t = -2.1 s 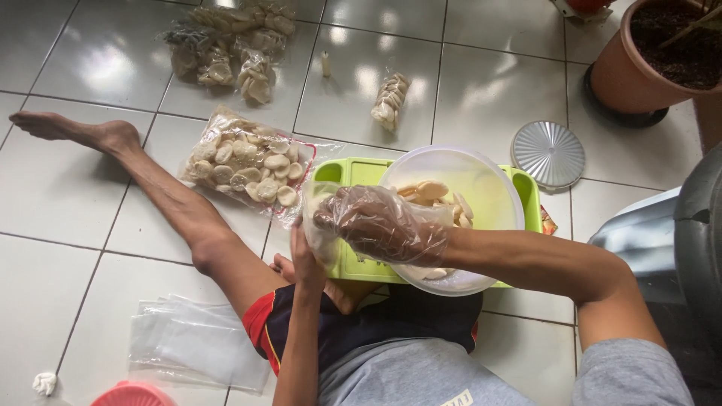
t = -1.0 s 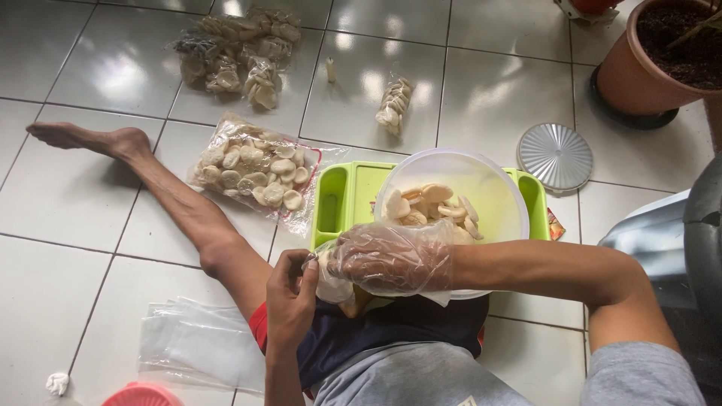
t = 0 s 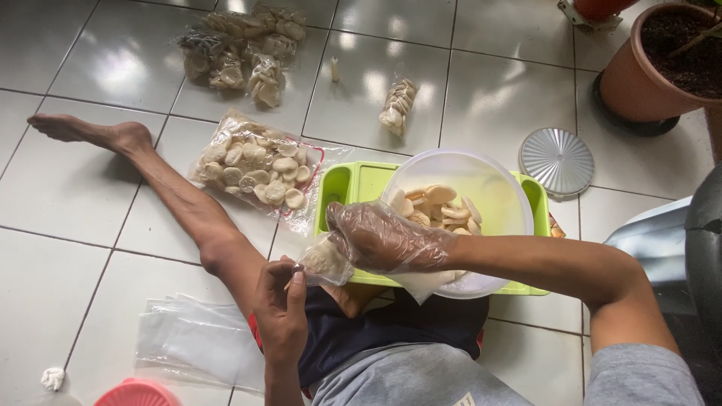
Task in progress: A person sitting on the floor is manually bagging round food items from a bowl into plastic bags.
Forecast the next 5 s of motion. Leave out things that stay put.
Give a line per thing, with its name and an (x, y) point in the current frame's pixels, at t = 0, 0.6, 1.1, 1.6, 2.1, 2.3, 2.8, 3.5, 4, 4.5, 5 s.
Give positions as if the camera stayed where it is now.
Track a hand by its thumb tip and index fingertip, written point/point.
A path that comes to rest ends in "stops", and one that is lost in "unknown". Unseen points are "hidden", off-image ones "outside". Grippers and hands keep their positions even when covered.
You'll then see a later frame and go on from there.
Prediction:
small clear plastic bag of round crackers: (325, 261) (331, 253) (337, 257) (336, 259) (332, 280) (336, 285) (352, 295) (337, 293) (352, 300) (366, 327) (361, 331)
left hand: (303, 279)/(302, 270) (332, 270)/(317, 250) (328, 256)/(324, 256) (329, 264)/(320, 260) (297, 270)/(285, 273) (305, 268)/(292, 268) (320, 270)/(300, 246) (302, 279)/(300, 274) (334, 299)/(330, 297) (363, 341)/(348, 325) (321, 334)/(322, 314)
right hand: (334, 237)/(330, 221) (331, 237)/(332, 229) (332, 244)/(324, 227) (342, 242)/(319, 238) (332, 269)/(315, 251) (332, 269)/(335, 263) (327, 277)/(339, 269) (347, 339)/(344, 252) (345, 327)/(335, 286) (363, 342)/(345, 308) (366, 337)/(348, 313)

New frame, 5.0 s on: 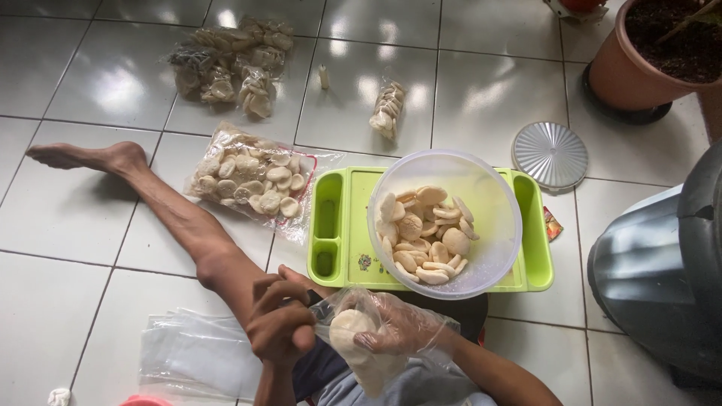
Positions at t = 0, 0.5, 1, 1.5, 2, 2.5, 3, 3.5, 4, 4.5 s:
small clear plastic bag of round crackers: (355, 337) (361, 331) (359, 331) (361, 326) (356, 325) (353, 322) (341, 306) (343, 312) (346, 314) (351, 313)
left hand: (312, 342)/(316, 322) (361, 326)/(346, 291) (332, 300)/(320, 307) (355, 305)/(348, 304) (268, 287)/(266, 285) (318, 297)/(317, 289) (328, 321)/(312, 263) (335, 314)/(316, 283) (322, 315)/(312, 299) (339, 332)/(332, 328)
right hand: (361, 343)/(344, 320) (362, 347)/(348, 298) (365, 341)/(348, 311) (352, 344)/(341, 303) (361, 336)/(355, 299) (360, 334)/(353, 292) (345, 320)/(340, 275) (349, 326)/(339, 284) (351, 329)/(344, 286) (349, 338)/(340, 287)

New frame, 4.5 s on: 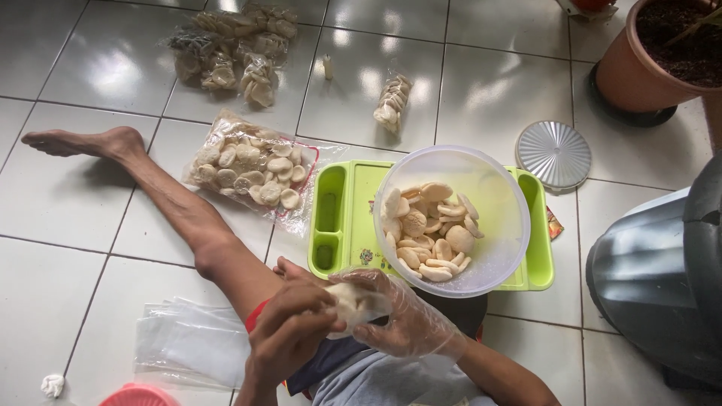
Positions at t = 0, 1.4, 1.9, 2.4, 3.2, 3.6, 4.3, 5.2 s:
small clear plastic bag of round crackers: (354, 306) (353, 292) (361, 290) (348, 297) (347, 302) (346, 309) (352, 310) (353, 310)
left hand: (342, 324)/(335, 320) (326, 270)/(338, 247) (355, 275)/(358, 263) (315, 276)/(338, 272) (326, 327)/(311, 315) (333, 317)/(310, 318) (339, 305)/(351, 297) (326, 295)/(334, 297)
right hand: (352, 331)/(343, 279) (362, 279)/(389, 273) (364, 288)/(394, 282) (350, 303)/(354, 276) (357, 297)/(366, 291) (356, 302)/(366, 298) (363, 303)/(376, 298) (366, 303)/(390, 304)

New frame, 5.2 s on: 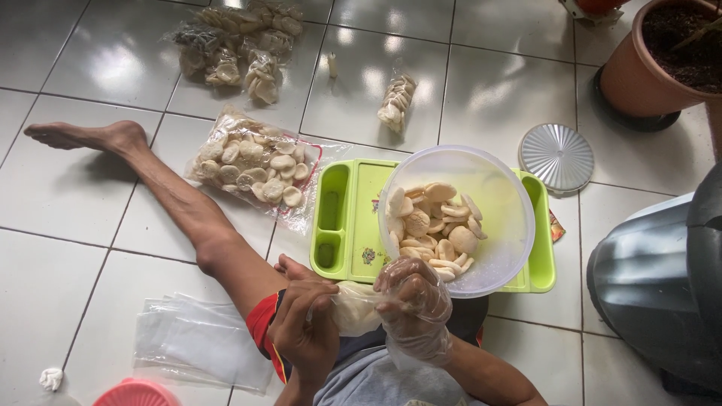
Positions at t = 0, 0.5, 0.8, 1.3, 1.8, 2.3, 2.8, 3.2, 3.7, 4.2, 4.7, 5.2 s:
small clear plastic bag of round crackers: (355, 308) (348, 315) (346, 311) (356, 309) (361, 299) (364, 302) (372, 307) (363, 321) (365, 316) (363, 314) (366, 311) (369, 305)
left hand: (328, 292)/(336, 294) (316, 291)/(326, 289) (341, 322)/(332, 272) (338, 300)/(344, 283) (347, 273)/(346, 262) (320, 267)/(345, 276) (356, 309)/(354, 288) (358, 313)/(347, 295) (353, 310)/(341, 296) (366, 326)/(360, 274) (365, 312)/(358, 288) (355, 312)/(352, 285)
right hand: (369, 300)/(393, 302) (351, 309)/(352, 299) (357, 301)/(359, 299) (366, 288)/(368, 287) (372, 299)/(371, 254) (385, 277)/(374, 274) (395, 281)/(382, 283) (374, 341)/(366, 291) (386, 302)/(387, 294) (383, 304)/(385, 301) (387, 311)/(381, 292) (376, 313)/(374, 293)

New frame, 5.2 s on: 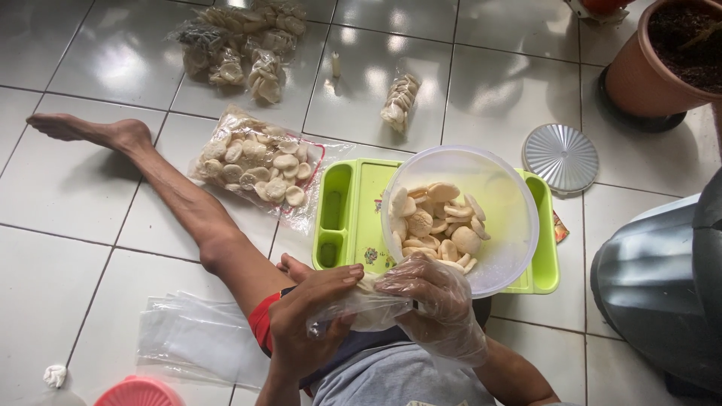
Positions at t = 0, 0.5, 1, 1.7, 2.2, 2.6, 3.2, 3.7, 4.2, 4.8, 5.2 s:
small clear plastic bag of round crackers: (371, 303) (377, 306) (383, 318) (379, 310) (370, 298) (361, 309) (367, 318) (379, 316) (391, 155) (401, 31) (449, 107)
left hand: (357, 311)/(354, 284) (351, 300)/(351, 289) (358, 313)/(355, 323) (345, 320)/(352, 311) (341, 328)/(352, 315) (366, 333)/(357, 301) (352, 323)/(362, 306) (359, 334)/(360, 314) (251, 184)/(237, 179) (271, 218)/(269, 213) (272, 218)/(269, 216)
right hand: (379, 312)/(377, 292) (398, 297)/(403, 289) (416, 315)/(408, 298) (403, 302)/(414, 286) (383, 308)/(384, 297) (375, 325)/(373, 313) (371, 332)/(377, 305) (393, 326)/(384, 311) (438, 109)/(447, 105) (510, 70)/(505, 65) (499, 94)/(499, 94)

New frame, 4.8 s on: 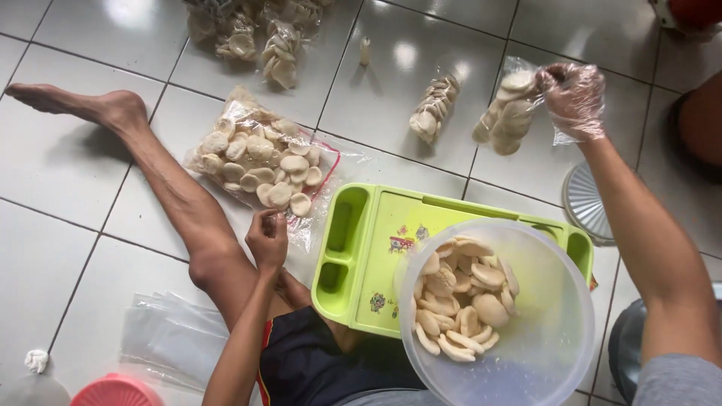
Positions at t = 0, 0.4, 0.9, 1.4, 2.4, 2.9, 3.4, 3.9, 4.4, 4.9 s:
small clear plastic bag of round crackers: (508, 112) (494, 133) (483, 159) stops
empty clear plastic bag: hidden hidden hidden hidden (201, 339) (205, 338) (204, 354) (313, 230) (323, 225) (333, 236)
left hand: (281, 217)/(280, 212) (282, 217)/(279, 215) (279, 218)/(280, 218) (183, 330)/(175, 321) (192, 356)/(194, 351) (185, 350)/(188, 354) (138, 348)/(154, 334) (290, 241)/(288, 233) (333, 219)/(288, 180) (294, 211)/(323, 206)
right hand: (545, 74)/(541, 68) (528, 97)/(527, 96) (527, 99)/(529, 98) (535, 161)/(517, 152) (410, 196)/(416, 199) (409, 192)/(396, 185) (404, 189)/(413, 198) (357, 209)/(357, 210) (341, 205)/(336, 203) (337, 200)/(337, 194)

